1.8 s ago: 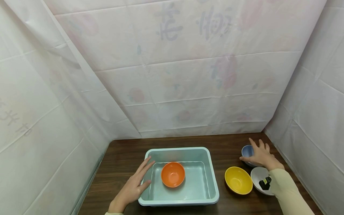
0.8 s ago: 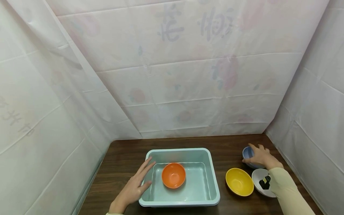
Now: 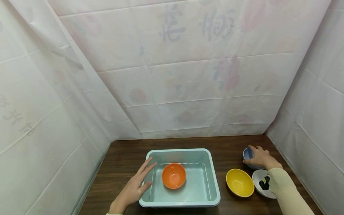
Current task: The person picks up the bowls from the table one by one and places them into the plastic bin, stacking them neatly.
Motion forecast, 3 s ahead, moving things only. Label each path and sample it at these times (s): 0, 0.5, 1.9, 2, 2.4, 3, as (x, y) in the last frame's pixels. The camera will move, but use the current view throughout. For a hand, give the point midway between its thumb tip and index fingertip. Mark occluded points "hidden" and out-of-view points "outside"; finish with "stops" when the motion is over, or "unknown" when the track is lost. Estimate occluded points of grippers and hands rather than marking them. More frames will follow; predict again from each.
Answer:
blue bowl: (255, 158) (255, 158) (251, 155) (251, 155) (248, 156) (244, 153)
right hand: (244, 155) (243, 154) (238, 153) (238, 153) (235, 154) (229, 153)

